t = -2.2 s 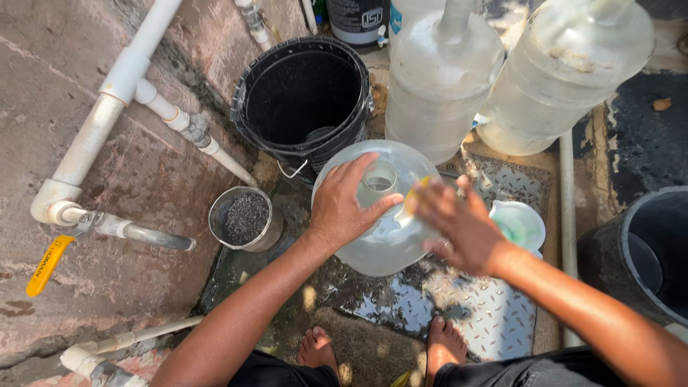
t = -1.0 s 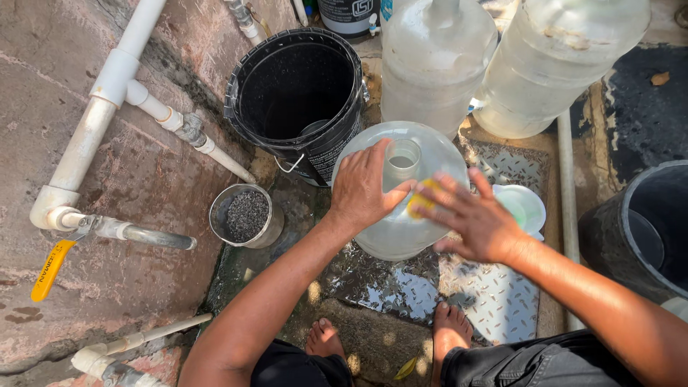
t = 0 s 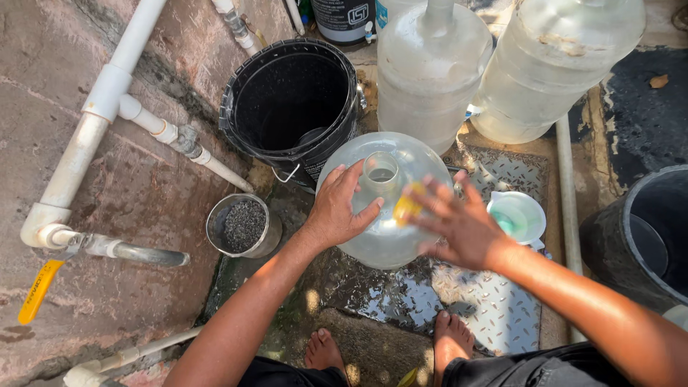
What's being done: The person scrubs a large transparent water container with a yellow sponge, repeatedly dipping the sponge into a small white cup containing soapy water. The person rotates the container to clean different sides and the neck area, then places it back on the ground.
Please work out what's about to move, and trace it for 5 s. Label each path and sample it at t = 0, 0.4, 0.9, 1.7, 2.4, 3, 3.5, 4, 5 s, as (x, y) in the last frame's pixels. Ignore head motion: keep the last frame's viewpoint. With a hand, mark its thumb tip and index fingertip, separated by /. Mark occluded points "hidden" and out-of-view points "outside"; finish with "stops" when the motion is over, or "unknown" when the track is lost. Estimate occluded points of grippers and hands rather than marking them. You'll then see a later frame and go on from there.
yellow sponge: (409, 203) (430, 173) (398, 232) (416, 200) (403, 208) (399, 223) (428, 185) (397, 216) (403, 222)
left hand: (377, 206)/(365, 161) (377, 207)/(364, 162) (379, 202)/(364, 155) (380, 197)/(387, 149) (389, 192)/(380, 148) (394, 188)/(369, 142) (374, 193)/(384, 146) (395, 192)/(390, 146) (398, 191)/(380, 144)
right hand: (422, 248)/(404, 212) (426, 232)/(412, 196) (423, 266)/(400, 227) (424, 247)/(407, 210) (419, 252)/(401, 215) (421, 258)/(400, 220) (429, 244)/(415, 205) (414, 258)/(397, 217) (425, 261)/(407, 225)

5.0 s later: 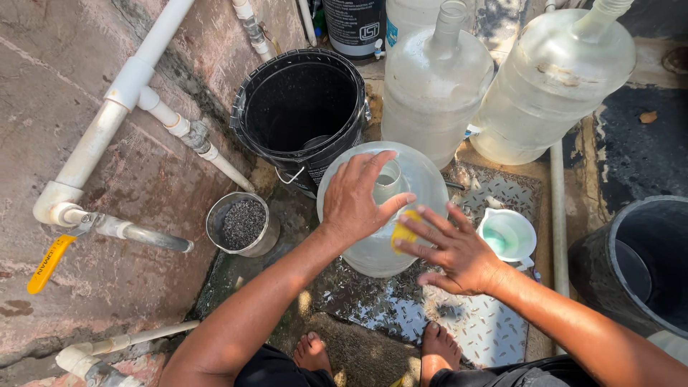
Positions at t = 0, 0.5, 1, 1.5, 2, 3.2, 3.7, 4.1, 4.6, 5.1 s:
large transparent water container: (383, 209) (388, 205) (383, 204) (379, 207) (380, 206) (394, 190) (387, 202) (386, 207) (384, 209) (380, 211)
yellow sponge: (406, 229) (428, 195) (401, 219) (422, 183) (389, 229) (493, 222) (414, 159) (424, 170) (425, 198) (434, 194)
left hand: (404, 198)/(390, 152) (383, 205)/(402, 150) (395, 194)/(397, 152) (395, 193)/(390, 156) (394, 198)/(390, 149) (396, 189)/(390, 145) (399, 197)/(390, 154) stops
right hand: (427, 268)/(411, 232) (427, 245)/(413, 211) (421, 261)/(401, 223) (422, 236)/(411, 203) (409, 273)/(393, 231) (492, 216)/(493, 217) (413, 218)/(412, 168) (430, 213)/(423, 176) (424, 246)/(414, 210) (420, 256)/(414, 210)

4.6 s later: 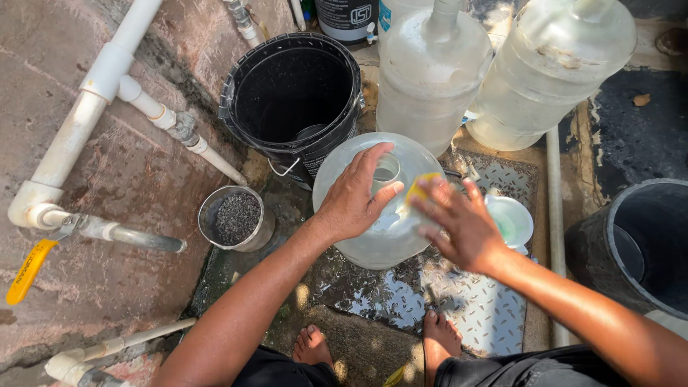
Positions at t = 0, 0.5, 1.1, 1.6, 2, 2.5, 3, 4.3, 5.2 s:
yellow sponge: (421, 189) (431, 185) (431, 182) (405, 217) (393, 237) (407, 195) (406, 194) hidden (403, 164)
left hand: (397, 188)/(386, 145) (395, 191)/(384, 146) (393, 188)/(382, 143) (395, 189)/(383, 144) (394, 190)/(383, 144) (399, 192)/(369, 148) (362, 207)/(391, 162) (383, 206)/(390, 161) (387, 211)/(385, 166)
right hand: (420, 238)/(410, 201) (416, 248)/(409, 201) (424, 248)/(418, 206) (414, 267)/(401, 220) (409, 273)/(395, 228) (408, 257)/(393, 218) (399, 261)/(386, 215) (481, 224)/(484, 224) (407, 213)/(403, 168)

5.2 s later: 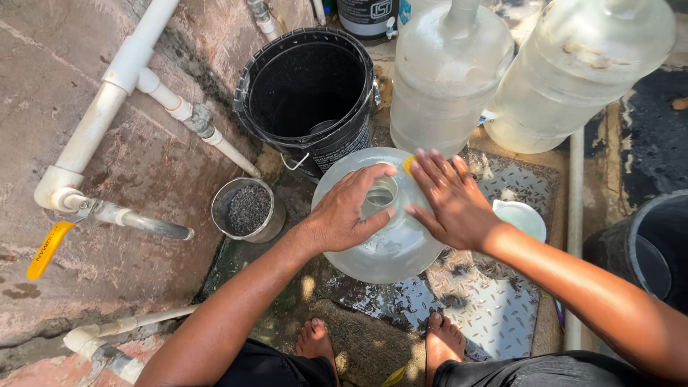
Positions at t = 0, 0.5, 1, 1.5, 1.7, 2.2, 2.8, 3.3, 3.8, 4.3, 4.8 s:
yellow sponge: (410, 166) (388, 247) (359, 226) (348, 162) (373, 191) (370, 224) (437, 194) (407, 229) (428, 183) (411, 253) (423, 175)
left hand: (391, 214)/(391, 168) (366, 225)/(373, 176) (356, 228)/(359, 193) (346, 168)/(343, 148) (363, 195)/(370, 164) (375, 242)/(366, 194) (359, 230)/(366, 190) stops
right hand: (412, 215)/(410, 170) (408, 288)/(397, 241) (370, 249)/(391, 212) (377, 218)/(399, 178) (377, 224)/(393, 181) (381, 243)/(396, 210) (437, 257)/(427, 220) (430, 251)/(414, 226) (431, 237)/(416, 220) (435, 271)/(415, 244) (422, 245)/(408, 209)

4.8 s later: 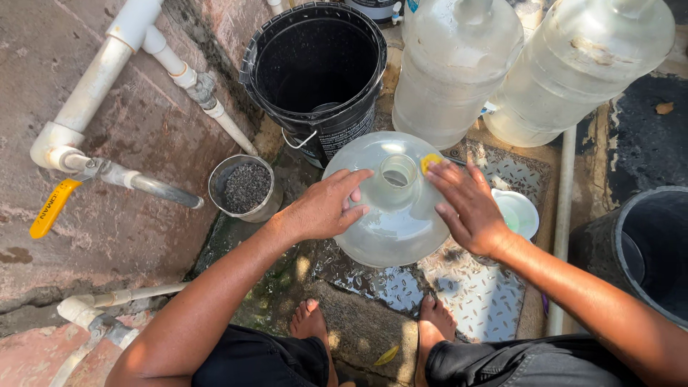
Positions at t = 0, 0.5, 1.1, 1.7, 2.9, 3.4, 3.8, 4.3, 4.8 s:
yellow sponge: (431, 163) (490, 180) (491, 203) (400, 147) (350, 175) (358, 170) (338, 188) (384, 225) (402, 240)
left hand: (362, 215)/(370, 174) (359, 209)/(368, 169) (367, 208)/(368, 168) (361, 214)/(366, 172) (348, 172)/(345, 160) (350, 177)/(365, 164) (329, 206)/(328, 190) (378, 223)/(383, 202) (372, 212)/(372, 194)
right hand: (425, 233)/(413, 197) (500, 191)/(493, 181) (490, 202)/(490, 200) (410, 170)/(406, 159) (410, 223)/(420, 191) (407, 228)/(418, 195) (408, 231)/(416, 195) (408, 264)/(398, 228) (420, 268)/(411, 239)

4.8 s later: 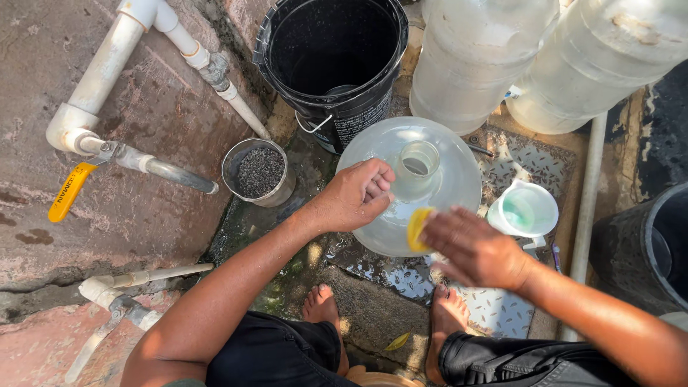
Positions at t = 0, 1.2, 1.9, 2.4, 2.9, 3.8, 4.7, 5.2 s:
large transparent water container: (409, 186) (408, 180) (411, 181) (411, 180) (412, 185) (405, 180) (402, 169) (400, 161)
yellow sponge: (420, 229) (514, 180) (446, 173) (438, 122) (392, 132) (455, 163) (425, 184) (492, 176)
left hand: (390, 199)/(389, 180) (388, 208)/(391, 190) (391, 210)/(387, 192) (389, 209)/(388, 189) (392, 211)/(390, 190) (439, 165)/(406, 117) (415, 165)/(403, 121) (416, 160)/(382, 118)
right hand: (437, 258)/(429, 228) (516, 181)/(520, 180) (463, 190)/(461, 183) (446, 153)/(432, 131) (426, 155)/(404, 134) (439, 234)/(440, 184) (429, 233)/(419, 193) (504, 193)/(501, 186)

